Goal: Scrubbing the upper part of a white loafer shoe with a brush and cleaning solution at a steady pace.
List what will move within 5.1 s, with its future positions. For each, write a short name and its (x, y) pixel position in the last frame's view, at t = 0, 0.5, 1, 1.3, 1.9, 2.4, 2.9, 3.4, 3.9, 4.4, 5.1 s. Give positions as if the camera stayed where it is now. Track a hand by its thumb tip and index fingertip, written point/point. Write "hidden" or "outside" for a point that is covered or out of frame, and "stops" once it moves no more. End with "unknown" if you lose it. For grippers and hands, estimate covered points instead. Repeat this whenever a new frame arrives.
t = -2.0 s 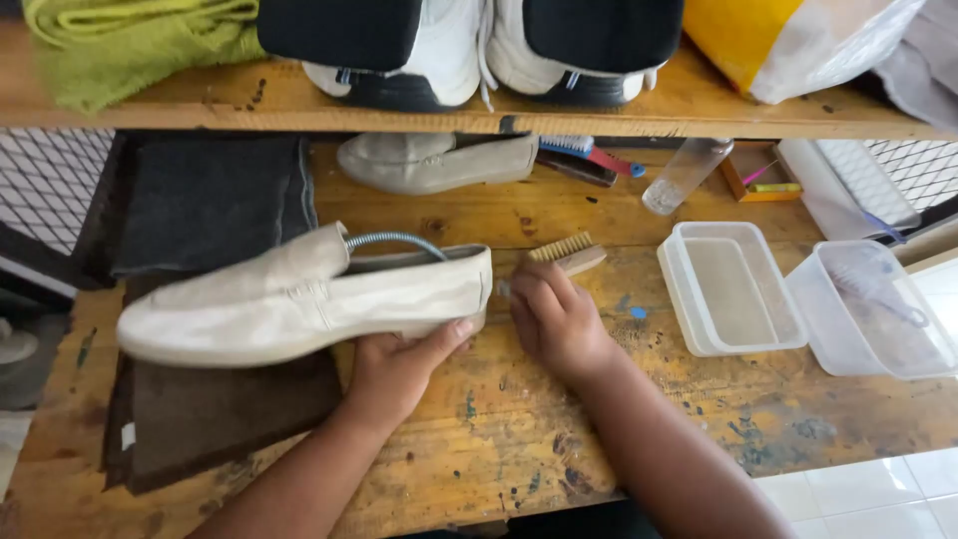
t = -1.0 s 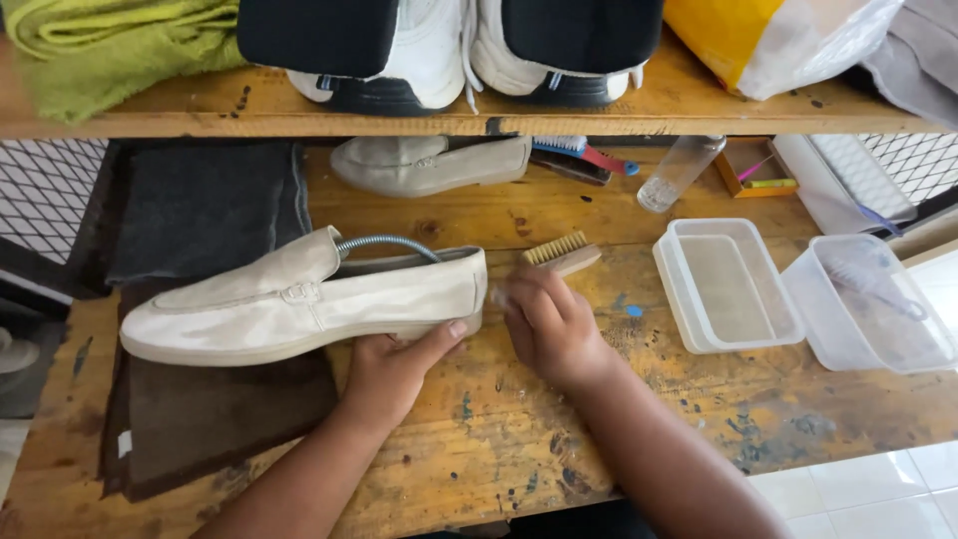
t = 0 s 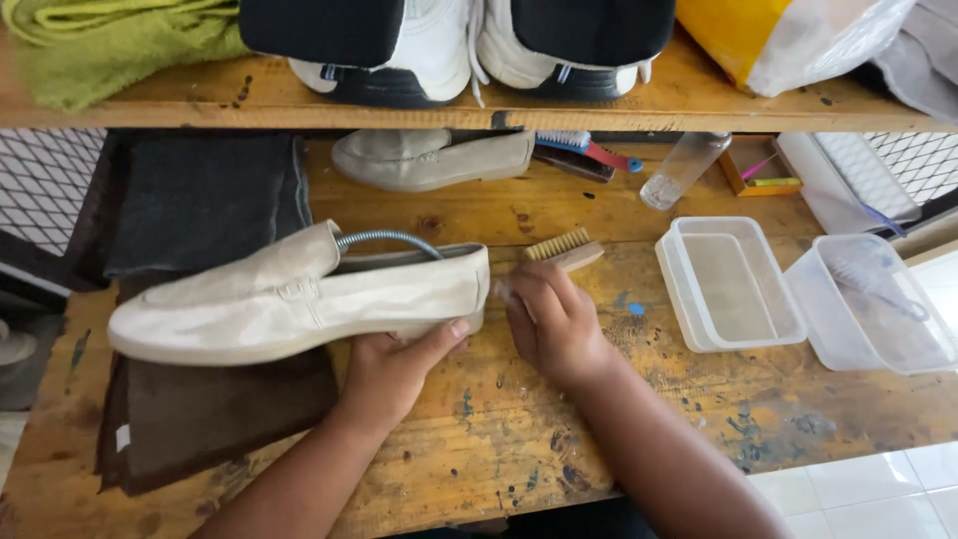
small clear scrubbing brush: (501, 289) (495, 307) (512, 281) (512, 277) (510, 283) (499, 303) (512, 272) (516, 293) (511, 272) (519, 290) (509, 302)
left hand: (481, 307)/(468, 315) (499, 314)/(471, 306) (499, 313)/(468, 302) (501, 310)/(469, 305) (489, 331)/(465, 293) (489, 336)/(465, 294) (478, 334)/(469, 336) (495, 337)/(483, 347) (481, 336)/(469, 350) (480, 333)/(473, 330) (481, 331)/(471, 328)
right hand: (509, 298)/(505, 285) (505, 309)/(499, 309) (525, 286)/(515, 275) (527, 283)/(520, 274) (515, 293)/(510, 286) (512, 316)/(504, 308) (517, 286)/(513, 280) (527, 311)/(522, 301) (524, 281)/(518, 274) (544, 289)/(531, 275) (525, 327)/(521, 317)

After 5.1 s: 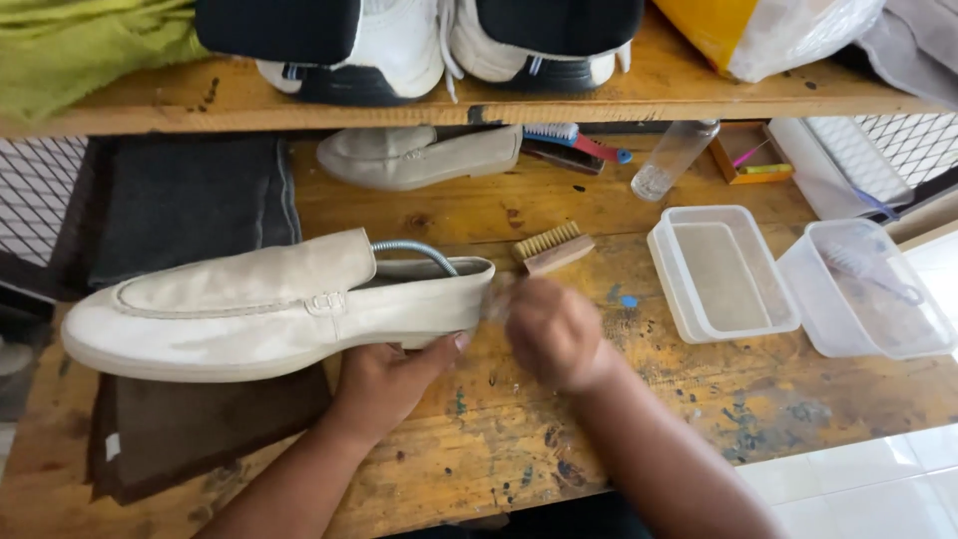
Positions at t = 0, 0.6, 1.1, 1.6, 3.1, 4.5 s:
white loafer with shoe tree: (284, 311) (279, 319) (281, 321) (272, 330) (278, 330) (279, 307)
small clear scrubbing brush: (495, 299) (507, 283) (493, 303) (507, 284) (490, 307) (489, 283)
left hand: (465, 330)/(456, 328) (470, 329)/(455, 331) (464, 330)/(453, 320) (464, 338)/(449, 307) (452, 347)/(448, 315) (468, 329)/(463, 348)
right hand: (512, 324)/(508, 314) (516, 294)/(513, 285) (504, 312)/(502, 304) (522, 295)/(517, 283) (507, 316)/(502, 313) (489, 291)/(491, 285)

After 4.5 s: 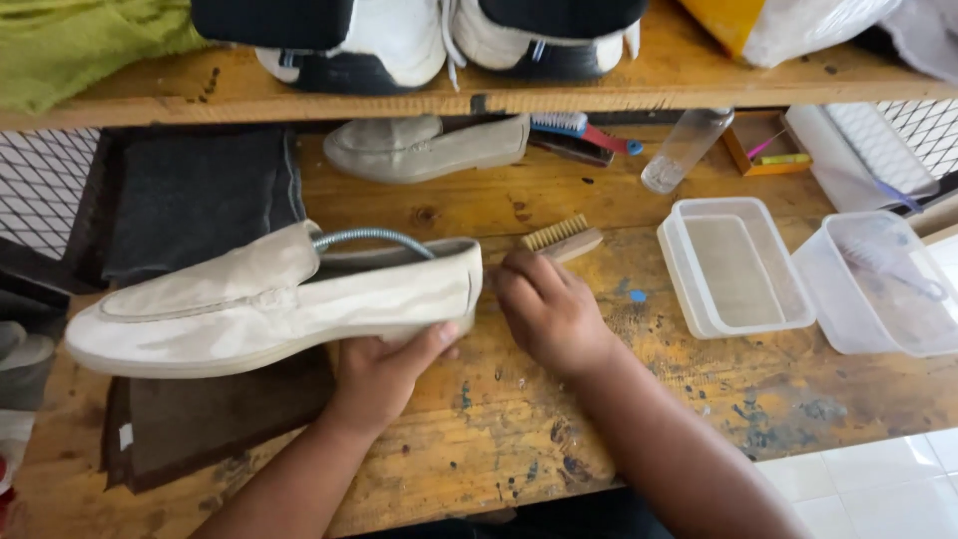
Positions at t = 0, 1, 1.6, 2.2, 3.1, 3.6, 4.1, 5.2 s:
white loafer with shoe tree: (281, 304) (306, 308) (296, 313) (288, 319) (293, 314) (281, 320) (281, 316) (295, 313)
small clear scrubbing brush: (493, 279) (507, 274) (491, 312) (514, 286) (509, 274) (499, 308) (492, 300) (498, 294)
left hand: (470, 325)/(466, 344) (471, 334)/(472, 326) (461, 345)/(469, 325) (469, 333)/(466, 340) stops
right hand: (492, 286)/(494, 281) (517, 276)/(513, 268) (502, 312)/(501, 310) (526, 304)/(524, 290) (514, 286)/(510, 283) (513, 319)/(511, 315) (506, 304)/(503, 303) (503, 299)/(501, 284)

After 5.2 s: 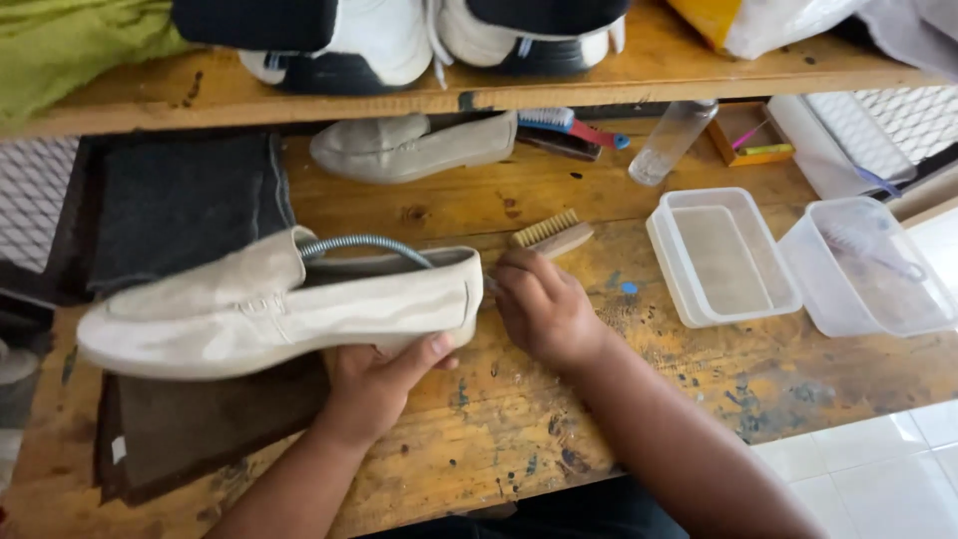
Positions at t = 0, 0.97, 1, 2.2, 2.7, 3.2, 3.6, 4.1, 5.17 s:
white loafer with shoe tree: (284, 310) (377, 285) (381, 281) (368, 273) stops
small clear scrubbing brush: (491, 284) (505, 267) (505, 268) (457, 328) (443, 319) (427, 356) (428, 353) (450, 316) (452, 321)
left hand: (459, 324)/(453, 331) (464, 347)/(473, 306) (464, 347)/(473, 304) (337, 269)/(401, 258) (336, 264)/(396, 248) (344, 264)/(403, 256) (346, 263)/(398, 256) stops
right hand: (496, 290)/(494, 275) (515, 271)/(509, 256) (514, 272)/(508, 257) (465, 341)/(459, 327) (454, 321)/(445, 317) (435, 372)/(426, 368) (452, 373)/(435, 363) (464, 318)/(456, 312) (470, 342)/(447, 330)

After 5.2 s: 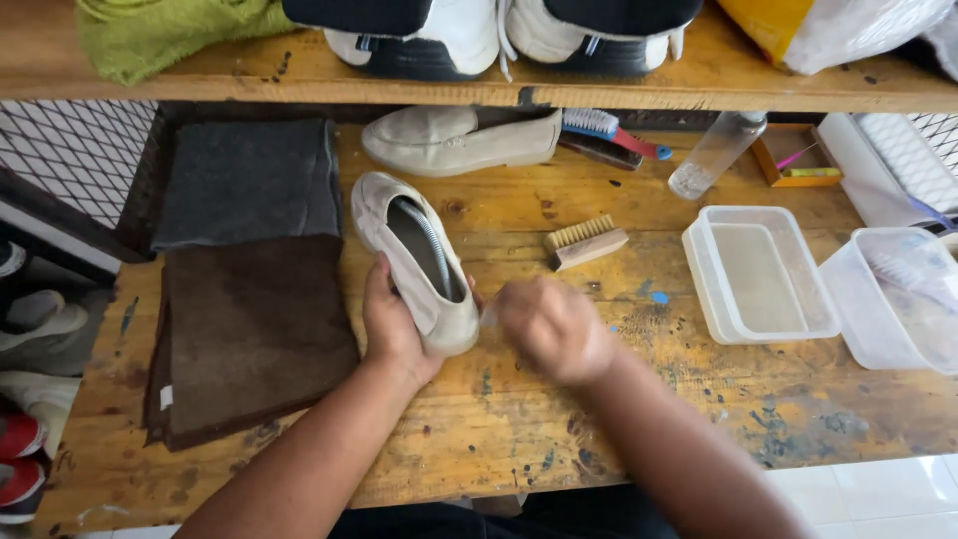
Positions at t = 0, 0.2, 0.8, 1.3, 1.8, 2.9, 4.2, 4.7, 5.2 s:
small clear scrubbing brush: (489, 316) (486, 304) (468, 337) (497, 316) (481, 333) (484, 328) (474, 331) (460, 354) (488, 308)
right hand: (505, 338)/(484, 324) (503, 311)/(492, 300) (480, 352)/(471, 350) (503, 326)/(503, 310) (491, 339)/(480, 326) (484, 340)/(491, 329) (483, 335)/(476, 332) (464, 360)/(459, 357) (508, 325)/(500, 311)

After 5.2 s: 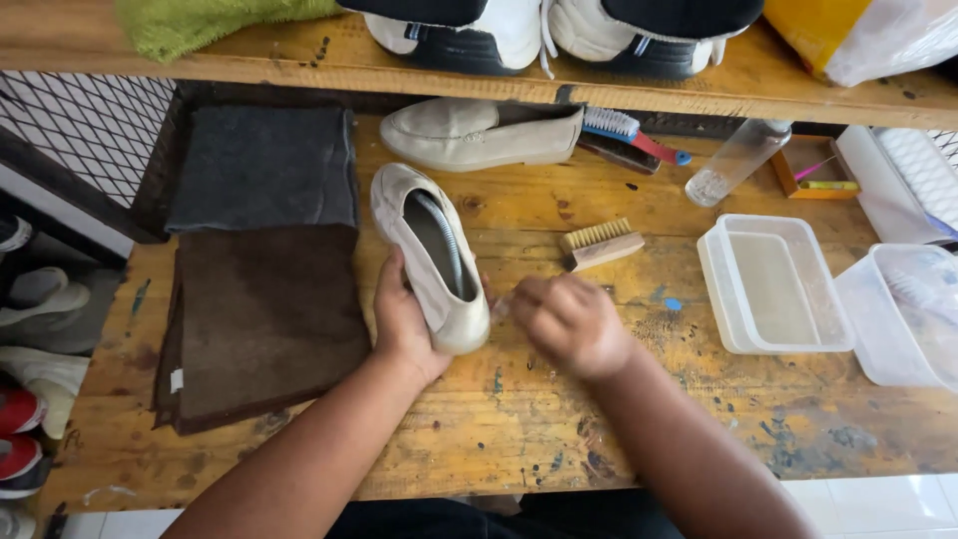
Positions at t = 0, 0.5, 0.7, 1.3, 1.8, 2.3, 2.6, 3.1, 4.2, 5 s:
white loafer with shoe tree: (430, 258) (432, 258) (433, 260) (435, 257) (430, 257) (428, 258) (417, 255) (405, 259) stops
small clear scrubbing brush: (501, 307) (482, 348) (505, 304) (500, 319) (498, 328) (487, 340) (472, 348) (513, 303) (474, 362) (484, 334)
left hand: (403, 243)/(451, 242) (415, 243)/(458, 247) (418, 240)/(454, 238) (411, 236)/(446, 232) (414, 235)/(449, 230) (403, 236)/(437, 232) (398, 236)/(428, 230) (376, 239)/(402, 234) stops
right hand: (521, 325)/(513, 310) (491, 352)/(480, 350) (522, 305)/(512, 297) (506, 319)/(503, 320) (517, 345)/(508, 338) (503, 357)/(496, 350) (493, 362)/(481, 356) (525, 311)/(520, 304) (488, 377)/(483, 372) (499, 350)/(486, 339)

